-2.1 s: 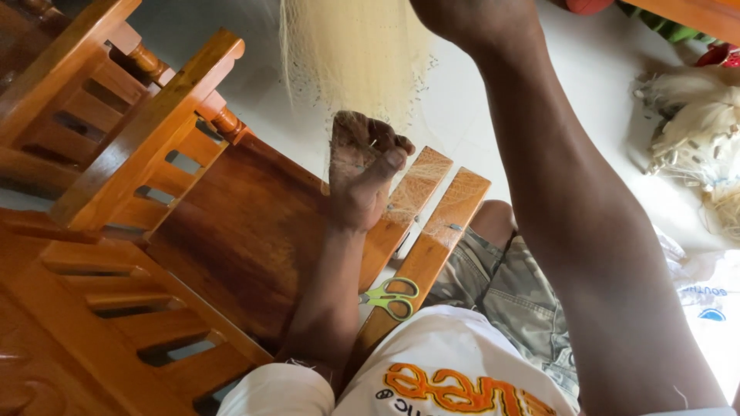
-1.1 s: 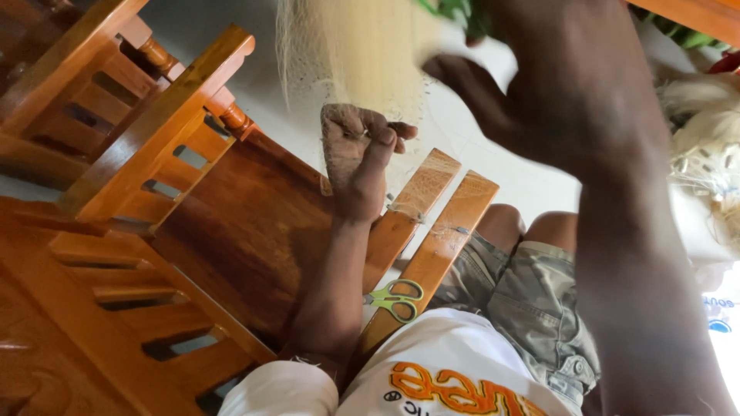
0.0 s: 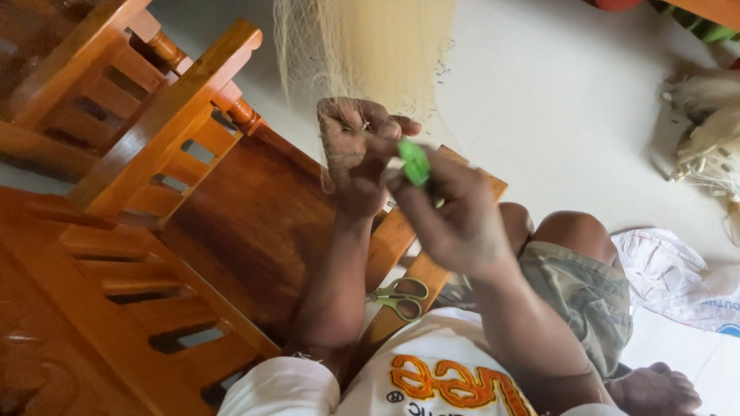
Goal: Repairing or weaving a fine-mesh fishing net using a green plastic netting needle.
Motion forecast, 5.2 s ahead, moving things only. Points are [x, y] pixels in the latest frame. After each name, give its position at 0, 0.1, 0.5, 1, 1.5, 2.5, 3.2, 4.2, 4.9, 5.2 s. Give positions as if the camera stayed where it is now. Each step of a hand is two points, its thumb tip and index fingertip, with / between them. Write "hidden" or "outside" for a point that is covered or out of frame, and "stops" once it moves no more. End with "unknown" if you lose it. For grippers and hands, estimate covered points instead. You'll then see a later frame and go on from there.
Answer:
green plastic netting needle: [414, 164] [444, 125] [469, 70] [485, 71] [491, 174] [493, 126] [486, 117] [574, 261] [710, 244] [563, 115]
cream fine-mesh fishing net: [368, 62] [372, 65] [375, 61] [372, 63] [374, 63] [366, 32] [367, 29] [382, 32] [391, 22] [373, 12]
left hand: [394, 134]/[355, 128] [392, 133]/[359, 129] [395, 120]/[373, 123] [402, 121]/[395, 121] [409, 126]/[399, 132] [338, 131]/[361, 118] [341, 118]/[377, 123] [447, 134]/[415, 124] [453, 107]/[443, 86] [391, 92]/[392, 91]
right hand: [393, 178]/[375, 143] [410, 147]/[391, 117] [428, 74]/[405, 64] [445, 69]/[419, 57] [443, 158]/[427, 150] [462, 122]/[454, 110] [457, 112]/[452, 105] [591, 291]/[597, 276] [681, 181]/[739, 214] [567, 117]/[561, 111]

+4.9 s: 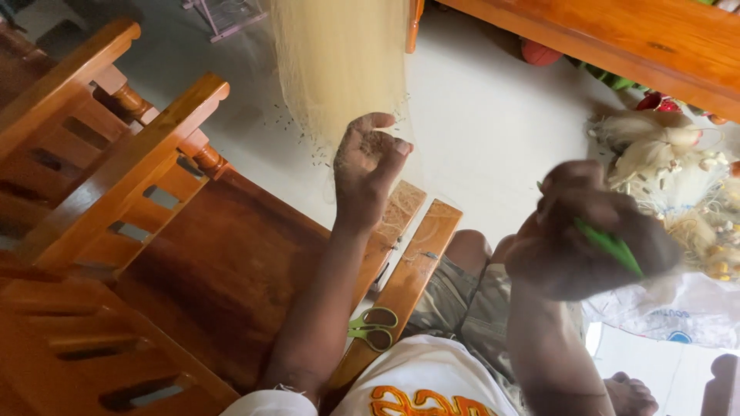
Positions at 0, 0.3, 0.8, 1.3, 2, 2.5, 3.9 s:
green plastic netting needle: [599, 239] [483, 147] [485, 81] [475, 58] [355, 235] [435, 240] [397, 153]
cream fine-mesh fishing net: [345, 79] [329, 72] [316, 75] [319, 83] [334, 83] [328, 81] [348, 75]
left hand: [402, 145]/[392, 128] [347, 134]/[349, 133] [336, 145]/[345, 140] [348, 149]/[362, 142] [378, 153]/[379, 145] [350, 153]/[353, 153] [392, 148]/[386, 159]
right hand: [577, 195]/[606, 212] [487, 149]/[481, 144] [399, 98]/[411, 101] [405, 85]/[428, 121] [332, 263]/[329, 268] [423, 255]/[409, 249] [390, 160]/[381, 156]

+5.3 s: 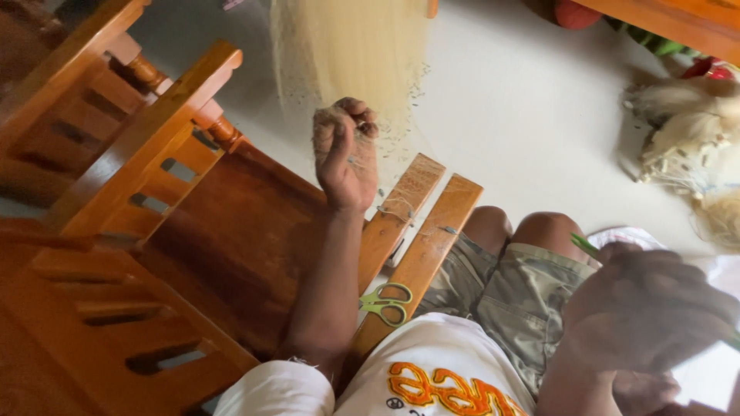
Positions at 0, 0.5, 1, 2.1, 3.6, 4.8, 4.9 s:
green plastic netting needle: [653, 291] [484, 252] [418, 316] [394, 305] [413, 307] [470, 93] [461, 94]
cream fine-mesh fishing net: [349, 65] [356, 60] [355, 60] [349, 66] [338, 63] [333, 55] [335, 51]
left hand: [347, 127]/[348, 129] [352, 129]/[355, 128] [369, 140]/[368, 136] [353, 145]/[358, 149] [368, 132]/[351, 138] [351, 106]/[357, 125] [350, 101]/[363, 126]
right hand: [677, 326]/[698, 295] [470, 263]/[464, 251] [425, 314]/[385, 288] [414, 311]/[367, 279] [427, 301]/[382, 293] [423, 99]/[423, 84] [423, 99]/[422, 82]

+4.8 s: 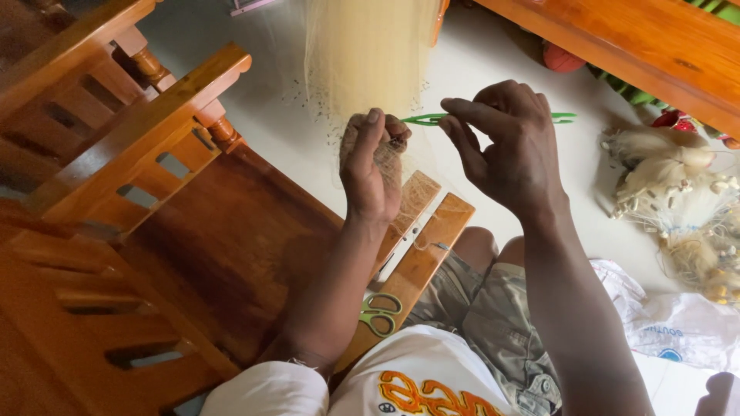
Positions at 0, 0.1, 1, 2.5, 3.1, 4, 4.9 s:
green plastic netting needle: [486, 118] [478, 117] [546, 62] [433, 350] [551, 188] [489, 93] [457, 134]
left hand: [377, 118]/[380, 135] [377, 113]/[385, 136] [382, 107]/[385, 126] [422, 117]/[398, 149] [362, 114]/[375, 114] [393, 128]/[408, 134] [424, 128]/[432, 130]
right hand: [443, 118]/[444, 105] [443, 118]/[443, 103] [526, 103]/[534, 74] [421, 332]/[395, 330] [532, 204]/[538, 156] [448, 110]/[464, 104] [418, 149]/[410, 153]

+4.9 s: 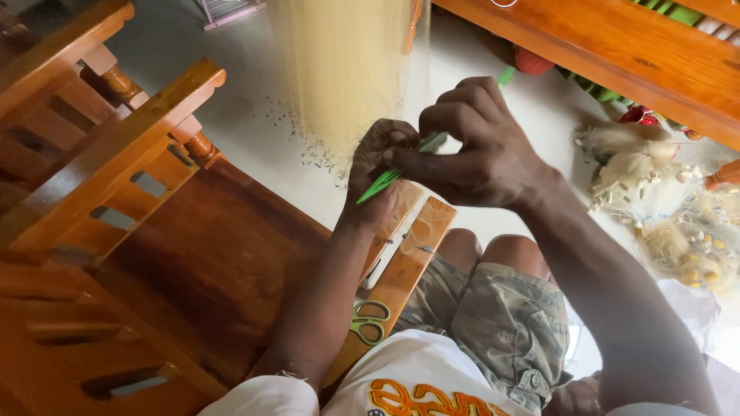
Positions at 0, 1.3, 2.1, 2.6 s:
green plastic netting needle: [430, 143] [418, 266] [400, 130] [469, 123]
left hand: [400, 138]/[408, 139] [341, 127]/[340, 135] [349, 126]/[353, 143] [337, 146]/[334, 149]
right hand: [394, 160]/[386, 164] [437, 281]/[395, 223] [413, 128]/[403, 101] [451, 153]/[459, 123]

